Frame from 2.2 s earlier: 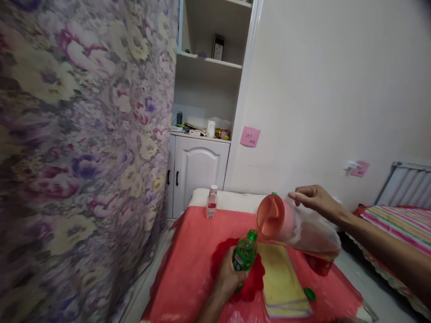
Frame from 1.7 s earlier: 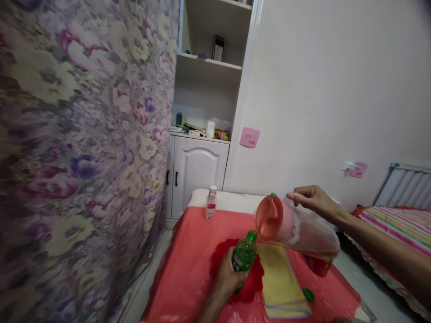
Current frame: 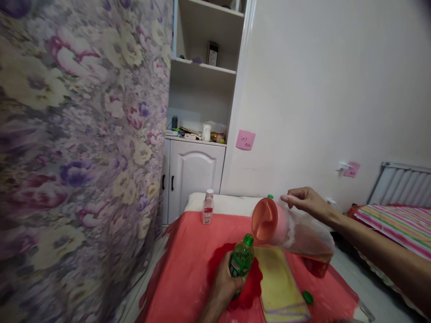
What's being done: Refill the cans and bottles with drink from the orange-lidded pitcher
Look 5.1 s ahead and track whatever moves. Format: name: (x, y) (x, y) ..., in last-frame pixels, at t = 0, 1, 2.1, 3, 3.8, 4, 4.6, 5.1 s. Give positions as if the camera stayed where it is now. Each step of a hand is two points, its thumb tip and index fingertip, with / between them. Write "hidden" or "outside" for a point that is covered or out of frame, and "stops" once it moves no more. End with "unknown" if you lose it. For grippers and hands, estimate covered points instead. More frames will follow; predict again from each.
orange-lidded pitcher: (292, 231) (292, 230) (292, 231) (290, 231) (291, 232) (291, 232) (288, 238) (288, 246)
right hand: (281, 198)/(293, 210) (280, 198)/(292, 210) (279, 197)/(291, 209) (278, 198)/(290, 210) (278, 199)/(291, 210) (279, 199)/(292, 211) (286, 200)/(294, 216) (316, 219)/(319, 240)

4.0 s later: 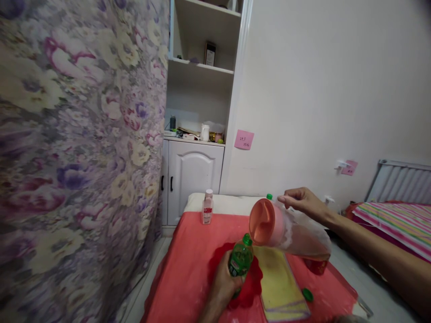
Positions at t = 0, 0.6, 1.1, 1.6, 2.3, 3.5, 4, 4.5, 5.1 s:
orange-lidded pitcher: (290, 231) (287, 236) (287, 244) (284, 242) stops
green bottle cap: (308, 294) (308, 294) (308, 294) (308, 294) (308, 294) hidden (249, 233) (248, 236) (245, 234)
left hand: (245, 279)/(241, 255) (246, 278)/(241, 251) (248, 271)/(239, 247) (242, 265)/(233, 246) (248, 263)/(237, 249) (249, 272)/(239, 250) stops
right hand: (278, 198)/(290, 209) (284, 199)/(293, 214) (315, 217)/(318, 237) (314, 229)/(313, 243) (314, 242)/(308, 242) unknown

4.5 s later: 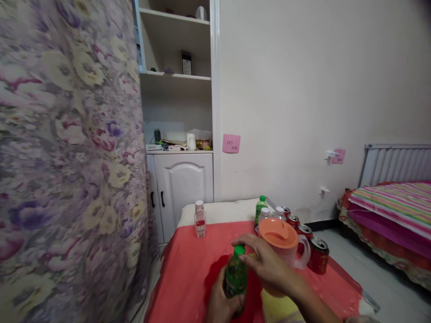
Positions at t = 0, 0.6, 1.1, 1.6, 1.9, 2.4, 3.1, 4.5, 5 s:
green bottle cap: (239, 250) (237, 247) (236, 247) (238, 245) (237, 247) (236, 248) (236, 248) (232, 246) (230, 246)
left hand: (247, 294)/(238, 267) (244, 292)/(235, 265) (244, 294)/(236, 265) (244, 294)/(236, 265) (244, 296)/(237, 267) (243, 296)/(236, 267) (244, 295)/(237, 266) (239, 288)/(231, 263) (240, 287)/(231, 263)
right hand: (242, 259)/(232, 247) (232, 259)/(237, 247) (239, 257)/(231, 243) (241, 252)/(230, 241) (241, 255)/(228, 244) (234, 257)/(237, 249) (235, 258)/(234, 245) (232, 255)/(227, 243) (229, 252)/(226, 244)

